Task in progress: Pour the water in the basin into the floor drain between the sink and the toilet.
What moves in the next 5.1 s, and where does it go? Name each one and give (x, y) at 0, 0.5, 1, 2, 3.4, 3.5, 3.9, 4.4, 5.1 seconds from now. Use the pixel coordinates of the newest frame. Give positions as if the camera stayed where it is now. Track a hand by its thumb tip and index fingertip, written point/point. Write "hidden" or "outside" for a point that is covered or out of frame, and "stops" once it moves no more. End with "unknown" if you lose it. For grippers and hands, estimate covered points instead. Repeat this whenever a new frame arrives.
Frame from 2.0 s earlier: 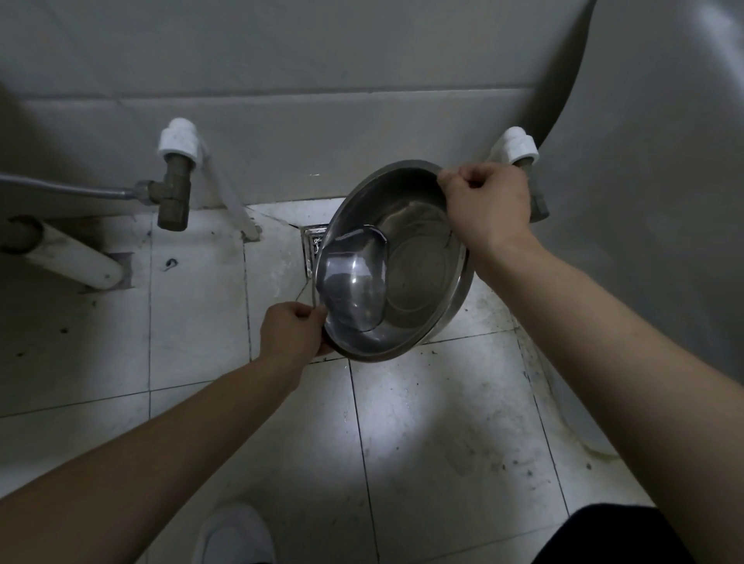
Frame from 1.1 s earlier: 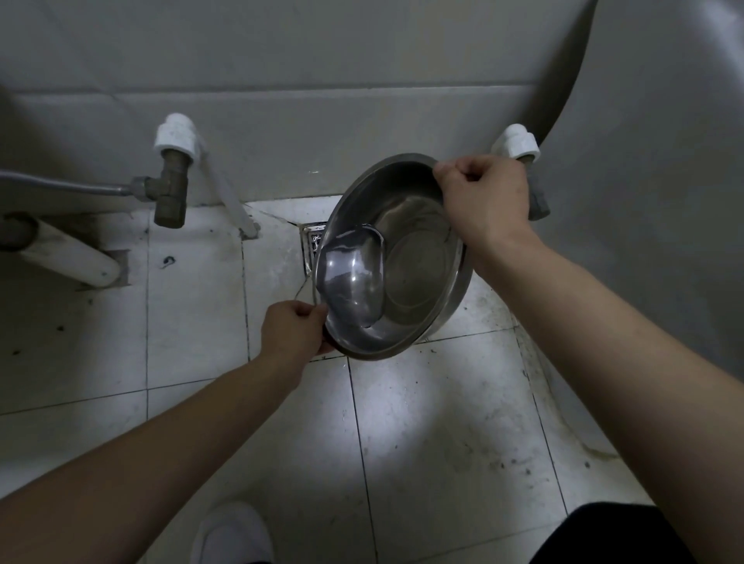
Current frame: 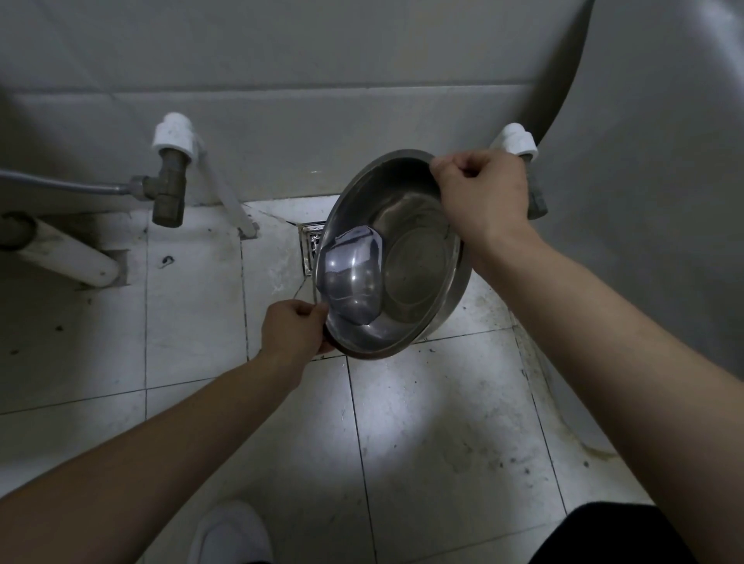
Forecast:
right hand: (440, 154)/(437, 179) (437, 151)/(437, 179) (436, 147)/(440, 176) (433, 140)/(435, 169) (412, 138)/(418, 170) (410, 140)/(418, 172) (407, 139)/(415, 173) (403, 137)/(409, 174) (413, 131)/(418, 176)

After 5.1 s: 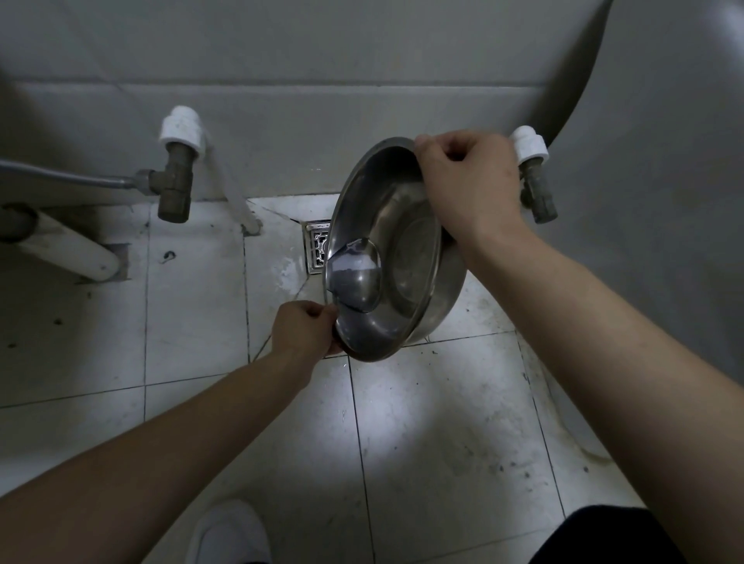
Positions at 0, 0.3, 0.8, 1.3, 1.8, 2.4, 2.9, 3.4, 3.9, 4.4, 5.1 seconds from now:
left hand: (333, 307)/(337, 320) (332, 307)/(338, 320) (333, 308)/(340, 319) (335, 307)/(342, 319) (338, 308)/(344, 321) (339, 309)/(346, 321) (344, 309)/(349, 321) (348, 308)/(352, 320) (349, 307)/(355, 320) (352, 307)/(356, 318) (356, 309)/(360, 322)
right hand: (426, 131)/(429, 176) (424, 125)/(425, 173) (419, 120)/(416, 167) (418, 118)/(427, 168) (413, 132)/(411, 160) (411, 128)/(411, 157) (409, 121)/(402, 154) (402, 120)/(398, 154) (399, 119)/(401, 152) (395, 120)/(396, 152) (392, 117)/(395, 150)

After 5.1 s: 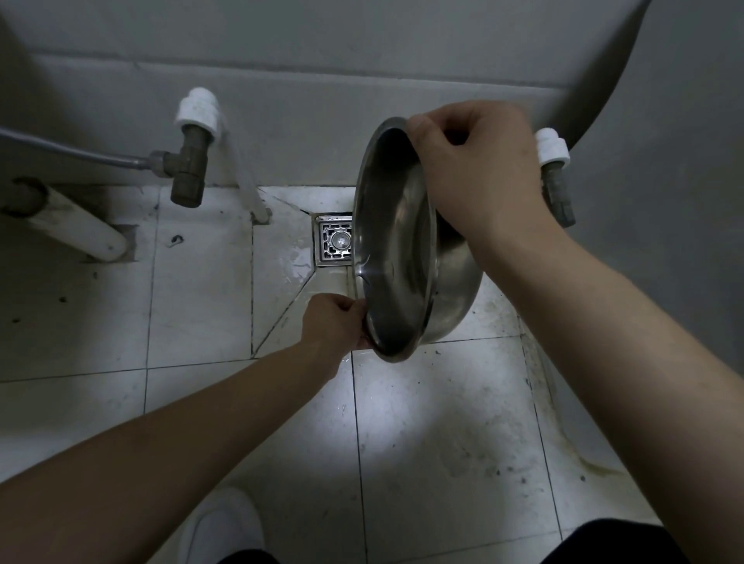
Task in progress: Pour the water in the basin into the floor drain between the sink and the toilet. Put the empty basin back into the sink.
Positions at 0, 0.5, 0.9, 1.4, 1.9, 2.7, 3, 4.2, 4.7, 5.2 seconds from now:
stainless steel basin: (415, 241) (416, 241) (414, 242) (412, 243) (413, 247) (410, 248) (406, 247) (409, 206) (430, 185) (466, 157)
left hand: (363, 304)/(367, 318) (367, 307)/(369, 319) (368, 308)/(368, 322) (368, 310)/(372, 323) (373, 315)/(375, 328) (359, 316)/(369, 326) (344, 314)/(354, 321) (267, 200)/(277, 213) (266, 122)/(277, 148) (239, 53)/(256, 81)
right hand: (417, 111)/(417, 145) (411, 112)/(416, 144) (405, 110)/(408, 143) (393, 114)/(392, 147) (389, 118)/(390, 150) (392, 118)/(394, 148) (412, 118)/(407, 147) (566, 156)/(537, 193) (592, 168)/(570, 206) (676, 149)/(626, 176)

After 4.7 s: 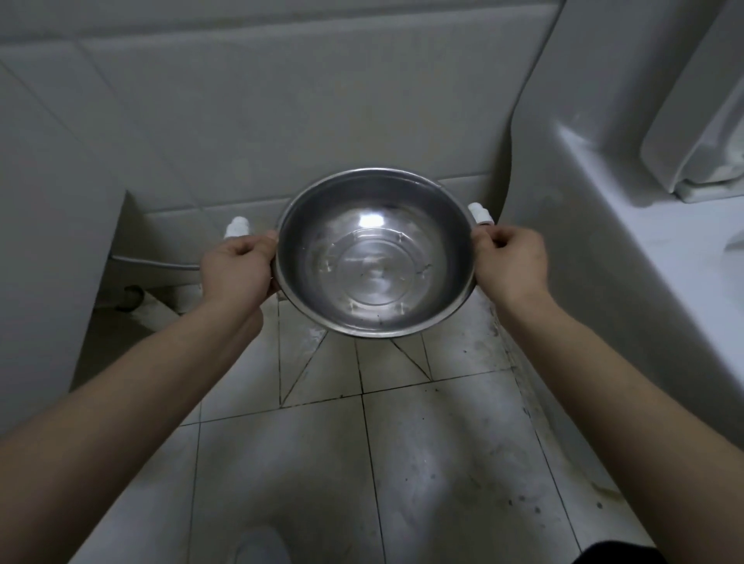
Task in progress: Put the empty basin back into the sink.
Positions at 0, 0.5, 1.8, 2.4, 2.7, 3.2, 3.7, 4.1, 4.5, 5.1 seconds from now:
stainless steel basin: (374, 254) (376, 237) hidden hidden hidden hidden hidden hidden hidden hidden
left hand: (274, 233)/(280, 246) (254, 208)/(261, 219) unknown
right hand: (480, 228)/(469, 254) (503, 213)/(483, 232) unknown

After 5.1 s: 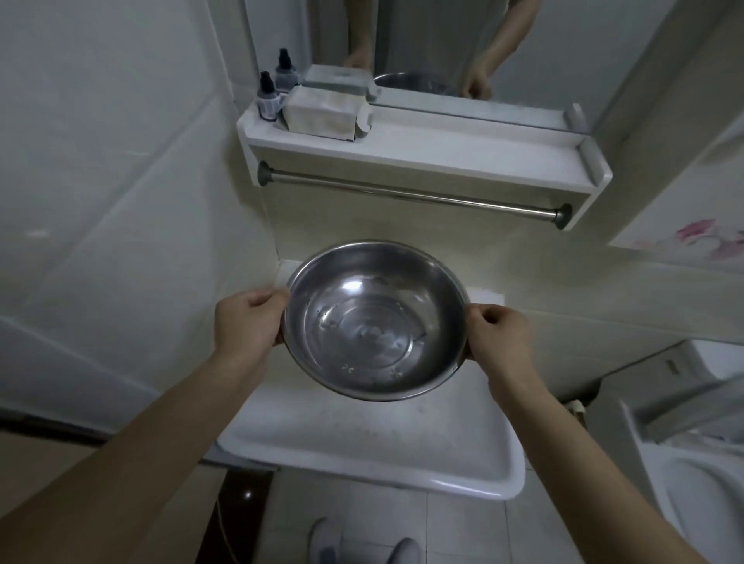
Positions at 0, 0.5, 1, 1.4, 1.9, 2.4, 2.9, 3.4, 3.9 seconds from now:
stainless steel basin: (375, 321) (373, 368) (371, 385) (371, 386) (372, 377) stops
left hand: (291, 291)/(298, 303) (299, 342)/(305, 350) (302, 364)/(309, 368) (305, 369)/(312, 375) (312, 365)/(317, 373) (315, 369)/(315, 381) (319, 369)/(322, 378) stops
right hand: (472, 316)/(470, 338) (455, 359)/(456, 382) (442, 375)/(439, 397) (438, 377)/(429, 391) (434, 372)/(424, 382) (429, 377)/(422, 380) stops

